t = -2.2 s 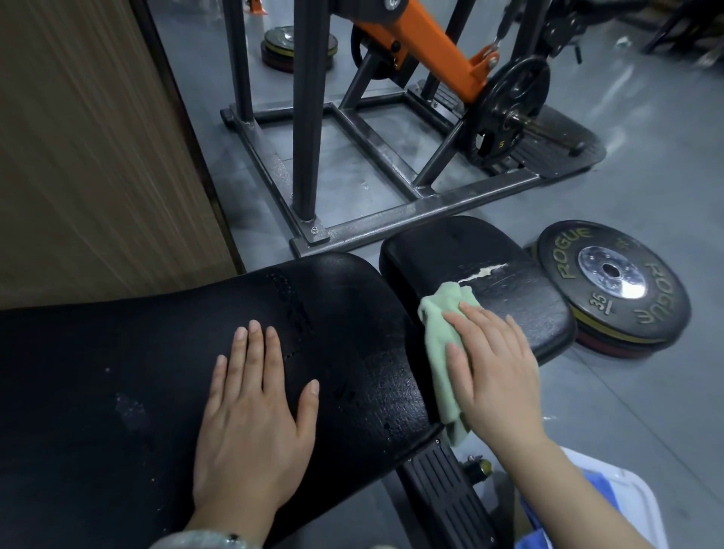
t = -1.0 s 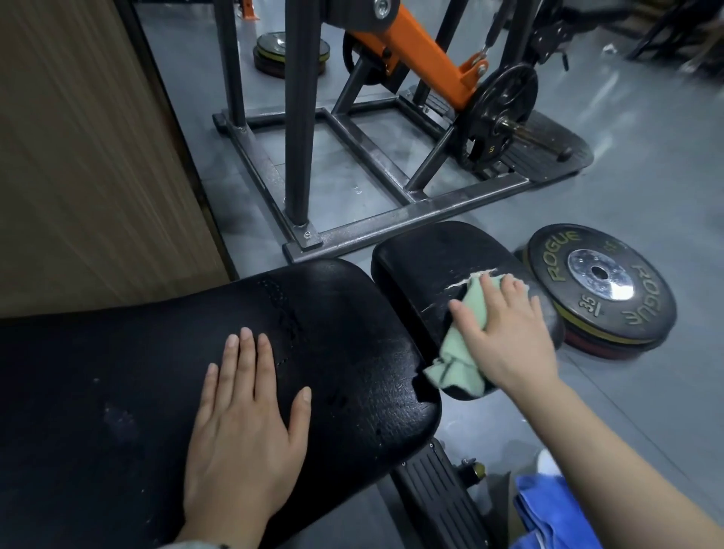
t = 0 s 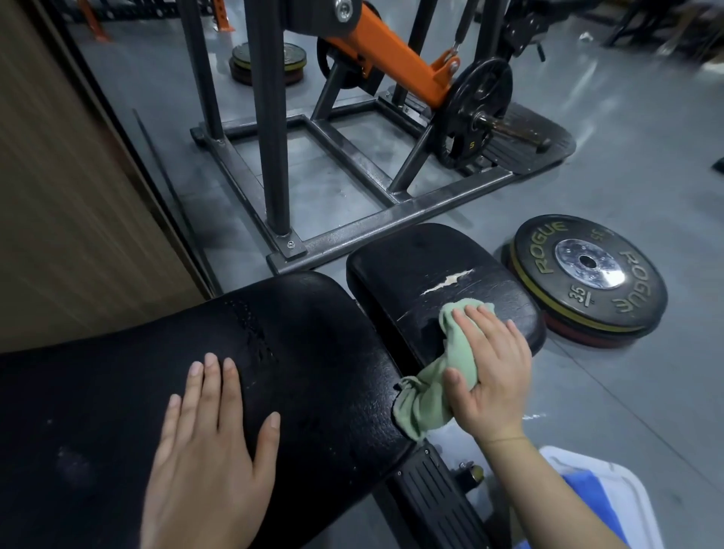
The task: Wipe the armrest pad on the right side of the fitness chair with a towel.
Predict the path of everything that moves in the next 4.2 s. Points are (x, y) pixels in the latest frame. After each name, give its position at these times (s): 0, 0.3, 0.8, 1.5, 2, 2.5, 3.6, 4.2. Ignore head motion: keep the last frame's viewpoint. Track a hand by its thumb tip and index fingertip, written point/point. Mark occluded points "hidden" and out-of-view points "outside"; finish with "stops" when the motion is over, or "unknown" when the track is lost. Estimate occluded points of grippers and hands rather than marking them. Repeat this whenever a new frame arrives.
light green towel: (447, 368) (476, 357) (447, 353) (490, 335) (482, 350) (481, 349) (471, 359) (481, 340)
left hand: (268, 412)/(221, 371) (268, 411)/(219, 371) (270, 409)/(221, 371) (269, 411)/(223, 371) (267, 411)/(217, 373) (267, 410)/(220, 373) (272, 409)/(220, 365) (361, 395)/(320, 348)
right hand: (451, 346)/(452, 308) (492, 325)/(478, 298) (445, 306)/(479, 272) (486, 302)/(537, 290) (454, 318)/(527, 309) (471, 314)/(540, 314) (435, 329)/(506, 308) (458, 310)/(515, 291)

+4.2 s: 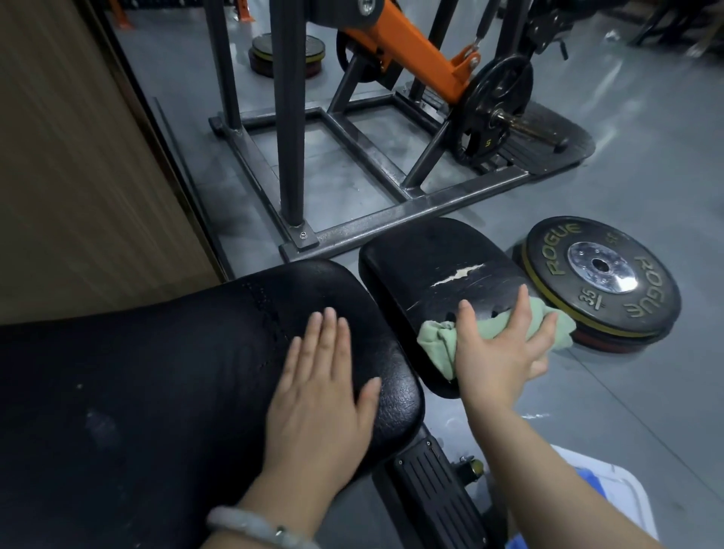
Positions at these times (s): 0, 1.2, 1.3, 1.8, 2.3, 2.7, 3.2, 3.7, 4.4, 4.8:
light green towel: (489, 333) (506, 318) (505, 317) (510, 302) (495, 273) (481, 260) (516, 284) (499, 277) (520, 288) (509, 277)
left hand: (369, 378)/(331, 332) (393, 347)/(352, 314) (393, 347)/(352, 314) (395, 345)/(354, 316) (395, 341)/(355, 318) (394, 347)/(356, 316) (394, 352)/(356, 316) (393, 345)/(355, 314) (394, 352)/(358, 315) (394, 343)/(357, 317)
right hand: (467, 303)/(524, 286) (490, 296)/(509, 253) (491, 297)/(507, 255) (496, 295)/(487, 253) (478, 272)/(466, 228) (464, 257)/(450, 217) (506, 292)/(474, 246) (461, 263)/(449, 231) (495, 309)/(477, 258) (480, 297)/(460, 253)

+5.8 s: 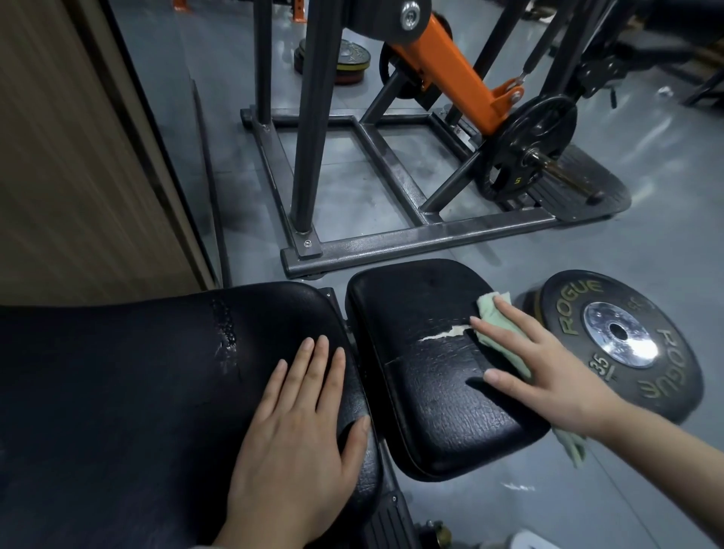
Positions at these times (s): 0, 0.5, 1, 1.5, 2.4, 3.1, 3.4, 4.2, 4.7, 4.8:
light green towel: (518, 362) (496, 320) (514, 357) (482, 304) (447, 279) (386, 283) (387, 283) (468, 286) (453, 276) (449, 275)
right hand: (488, 379)/(472, 318) (457, 329)/(443, 284) (485, 368)/(467, 313) (459, 307)/(434, 274) (427, 294)/(395, 259) (380, 311)/(344, 281) (384, 309)/(348, 281) (461, 306)/(431, 268) (445, 298)/(411, 258) (442, 300)/(408, 260)

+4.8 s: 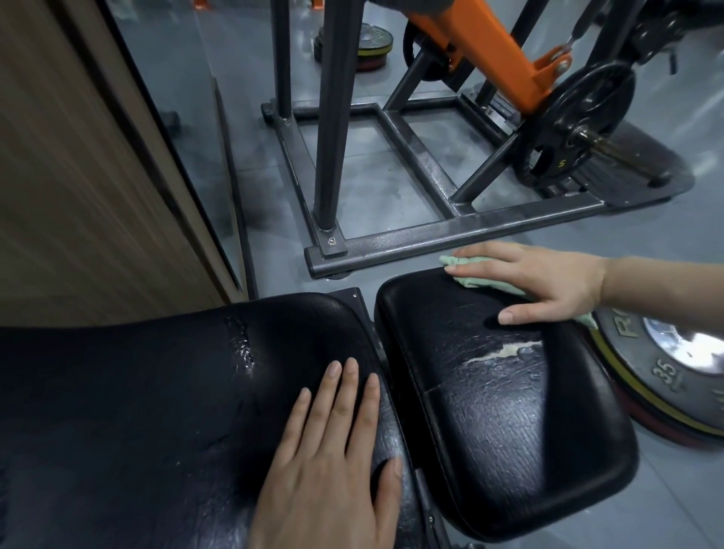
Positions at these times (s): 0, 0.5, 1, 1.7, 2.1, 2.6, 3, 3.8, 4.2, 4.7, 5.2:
light green towel: (498, 282) (427, 295) (444, 288) (495, 282) (445, 294) (423, 296) (476, 290) (508, 289) (468, 289) (414, 294) (403, 307)
right hand: (489, 312)/(446, 265) (418, 332)/(371, 287) (436, 315)/(399, 270) (474, 299)/(441, 257) (423, 323)/(384, 277) (419, 342)/(376, 300) (469, 324)/(432, 280) (497, 308)/(458, 265) (458, 317)/(414, 271) (411, 341)/(371, 293) (400, 309)/(375, 252)

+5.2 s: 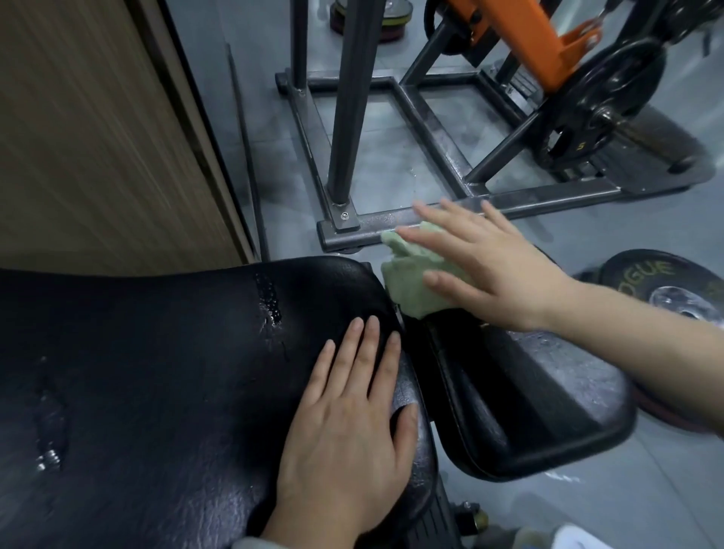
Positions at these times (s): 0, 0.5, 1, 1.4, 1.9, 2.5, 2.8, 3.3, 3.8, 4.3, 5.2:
light green towel: (425, 269) (458, 281) (470, 284) (466, 275) (468, 265) (445, 258) (480, 249) (514, 274) (511, 309) (507, 302) (478, 321)
right hand: (424, 269)/(399, 217) (436, 302)/(423, 259) (447, 276)/(468, 243) (462, 271)/(446, 233) (441, 272)/(428, 244) (424, 274)/(403, 245) (461, 270)/(436, 234) (451, 272)/(450, 231) (444, 333)/(438, 297) (443, 317)/(437, 284) (450, 301)/(451, 257)

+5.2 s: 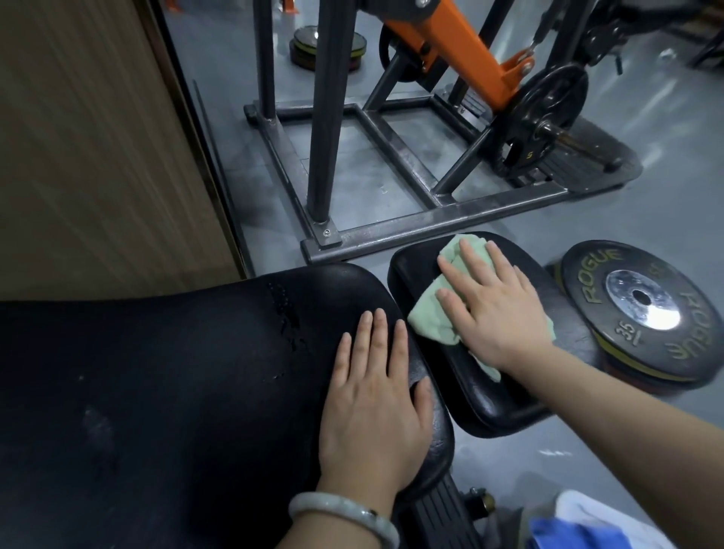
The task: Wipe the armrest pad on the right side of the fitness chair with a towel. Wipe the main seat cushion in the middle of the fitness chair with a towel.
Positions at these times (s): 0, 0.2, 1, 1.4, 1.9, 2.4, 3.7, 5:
light green towel: (469, 303) (478, 315) (392, 362) (383, 334) (384, 347) (352, 303) (340, 314) (356, 365)
left hand: (419, 377)/(389, 329) (419, 375)/(387, 329) (353, 394)/(321, 342) (264, 401)/(228, 361) (249, 411)/(211, 359) (250, 414)/(215, 361) (245, 407)/(214, 363) (251, 414)/(218, 359)
right hand: (445, 287)/(439, 253) (441, 311)/(442, 266) (382, 324)/(368, 304) (349, 322)/(358, 279) (340, 338)/(361, 305) (314, 284)/(331, 248) (298, 301)/(322, 256) (310, 361)/(327, 309)

